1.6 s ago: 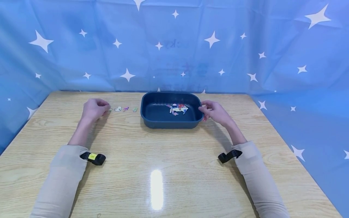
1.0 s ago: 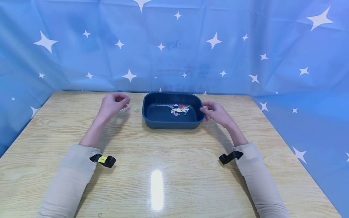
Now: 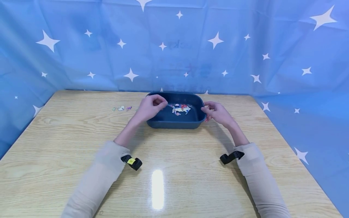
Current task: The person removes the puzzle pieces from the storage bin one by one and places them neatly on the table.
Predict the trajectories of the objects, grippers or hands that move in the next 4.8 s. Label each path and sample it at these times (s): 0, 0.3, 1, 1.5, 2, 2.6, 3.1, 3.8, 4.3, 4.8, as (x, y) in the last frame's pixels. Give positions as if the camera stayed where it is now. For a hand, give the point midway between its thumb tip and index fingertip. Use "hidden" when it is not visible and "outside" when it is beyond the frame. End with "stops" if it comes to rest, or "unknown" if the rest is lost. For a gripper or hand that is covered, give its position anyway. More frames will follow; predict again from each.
small pink puzzle piece: (178, 114) (178, 114) (178, 114) (178, 114) (178, 116) (182, 109) (176, 99) (150, 99) (130, 101) (113, 103)
left hand: (171, 103) (179, 106) (185, 110) (184, 113) (183, 116) (185, 108) (179, 99) (153, 98) (133, 102) (117, 104)

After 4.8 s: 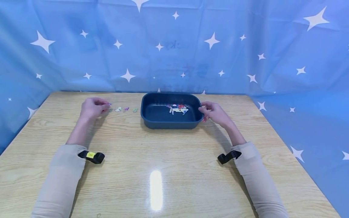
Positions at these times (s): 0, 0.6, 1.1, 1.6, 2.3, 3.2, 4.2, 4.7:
small pink puzzle piece: (110, 104) (106, 109) stops
red puzzle piece: (181, 107) (181, 107) (181, 107) (181, 107) (181, 107) (181, 107) (183, 108) (181, 114)
large yellow and blue puzzle piece: (179, 110) (179, 110) (179, 110) (179, 110) (179, 110) (179, 110) (182, 112) (181, 119)
left hand: (113, 105) (108, 109) (108, 108) (111, 103) (139, 98) (174, 104) (186, 111) (185, 113)

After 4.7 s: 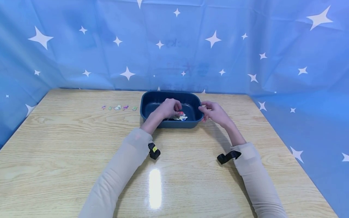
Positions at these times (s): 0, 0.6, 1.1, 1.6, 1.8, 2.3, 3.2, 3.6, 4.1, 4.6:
red puzzle piece: (181, 113) (177, 108) (179, 98) (168, 93) (158, 91) (125, 93) (96, 106) stops
left hand: (185, 112) (181, 109) (181, 97) (169, 93) (159, 92) (125, 92) (95, 105) (95, 105) (96, 103) (115, 98)

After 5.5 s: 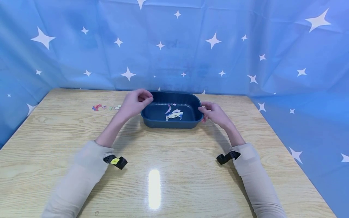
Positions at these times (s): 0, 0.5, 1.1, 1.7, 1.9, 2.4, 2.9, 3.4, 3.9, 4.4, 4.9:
large yellow and blue puzzle piece: (174, 114) (174, 114) (176, 115) (177, 114) (178, 112) (176, 102) (161, 94) (139, 92) (130, 106) (131, 119) (131, 123)
left hand: (156, 99) (176, 106) (179, 113) (178, 116) (179, 113) (176, 102) (161, 97) (138, 96) (129, 110) (130, 124) (129, 127)

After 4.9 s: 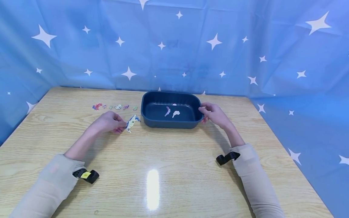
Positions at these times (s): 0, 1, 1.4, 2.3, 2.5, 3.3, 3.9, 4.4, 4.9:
small cream puzzle piece: (176, 113) (176, 113) (176, 113) (176, 113) (177, 113) (181, 114) (178, 102) (171, 99) (159, 98)
left hand: (130, 126) (148, 101) (166, 103) (183, 107) (183, 108) (183, 114) (183, 106) (176, 101) (164, 100)

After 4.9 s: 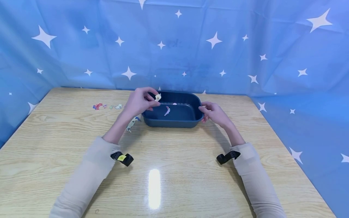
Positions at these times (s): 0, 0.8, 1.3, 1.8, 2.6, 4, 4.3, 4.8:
small cream puzzle piece: (158, 97) (126, 107) (123, 114) (125, 120) stops
left hand: (163, 100) (129, 110) (126, 118) (127, 121) (131, 108) (173, 106) (172, 109) (169, 113)

